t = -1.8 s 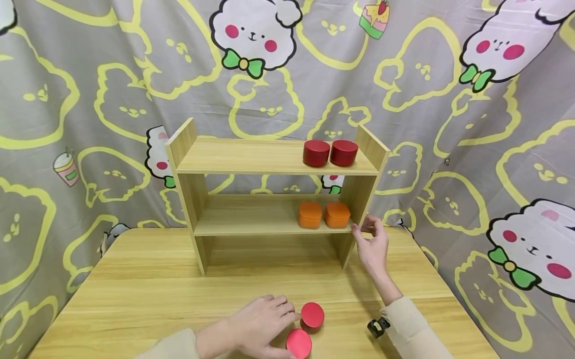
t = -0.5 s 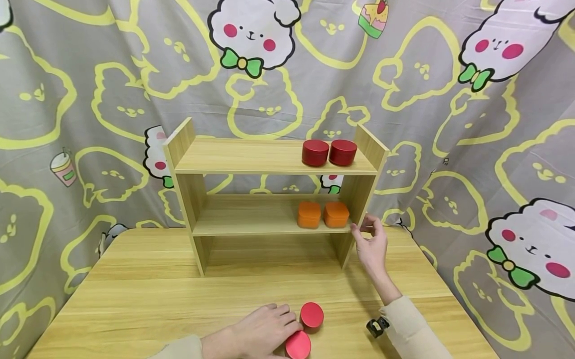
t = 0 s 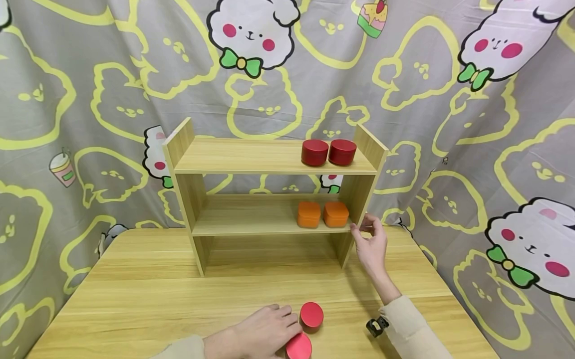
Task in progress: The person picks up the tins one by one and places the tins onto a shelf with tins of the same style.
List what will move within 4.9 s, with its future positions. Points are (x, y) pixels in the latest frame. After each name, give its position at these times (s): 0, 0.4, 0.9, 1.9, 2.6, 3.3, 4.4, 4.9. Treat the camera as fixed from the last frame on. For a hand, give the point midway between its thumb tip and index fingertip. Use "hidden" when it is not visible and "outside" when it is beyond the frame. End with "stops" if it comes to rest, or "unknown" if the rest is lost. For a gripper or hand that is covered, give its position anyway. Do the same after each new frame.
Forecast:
round red tin: (299, 347) (299, 349) (297, 348) (291, 324) (287, 298) (285, 269) (290, 221) (288, 192)
left hand: (297, 353) (295, 351) (295, 350) (291, 332) (286, 305) (286, 275) (290, 226) (288, 198)

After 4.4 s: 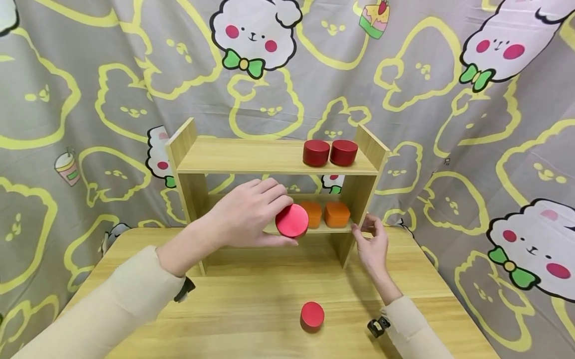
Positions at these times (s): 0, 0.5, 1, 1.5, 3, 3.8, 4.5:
round red tin: (292, 221) (289, 192) (290, 176) (286, 159) (288, 154) stops
left hand: (291, 226) (289, 198) (289, 180) (287, 162) (285, 155) (284, 153) (279, 165)

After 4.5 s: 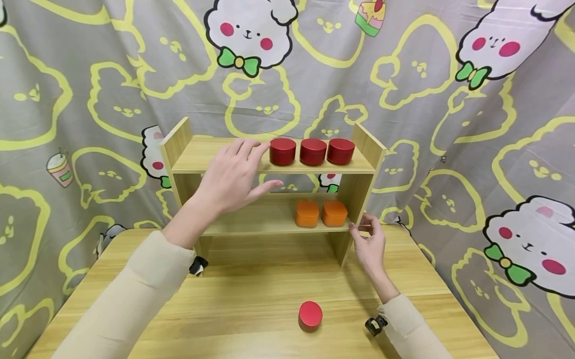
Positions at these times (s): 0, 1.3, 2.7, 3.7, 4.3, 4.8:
left hand: (275, 164) (294, 255) (308, 313) (316, 320) (313, 322) (312, 323)

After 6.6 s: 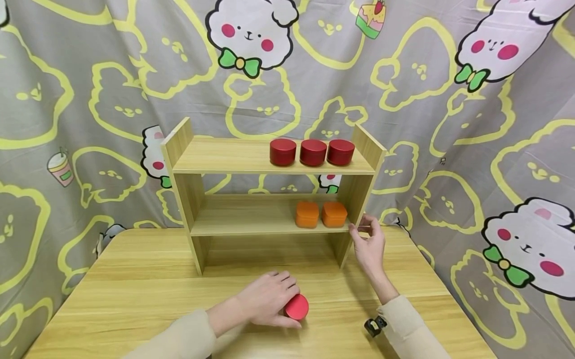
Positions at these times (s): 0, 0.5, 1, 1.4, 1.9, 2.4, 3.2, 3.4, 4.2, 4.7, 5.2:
round red tin: (296, 307) (290, 298) (284, 288) (280, 277) (277, 260) (273, 245) (268, 220) (266, 209) (256, 178) (253, 165) (251, 159)
left hand: (298, 314) (291, 306) (285, 294) (281, 282) (279, 266) (274, 251) (269, 224) (266, 214) (255, 182) (252, 168) (250, 161)

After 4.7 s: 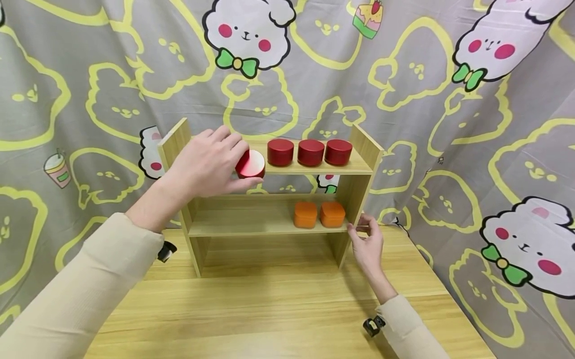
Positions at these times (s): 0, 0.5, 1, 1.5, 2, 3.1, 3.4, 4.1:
round red tin: (250, 166) (249, 159) (250, 157) (250, 156) (248, 153) stops
left hand: (249, 168) (247, 161) (247, 158) (247, 156) (245, 152) (241, 151) (232, 157) (224, 188)

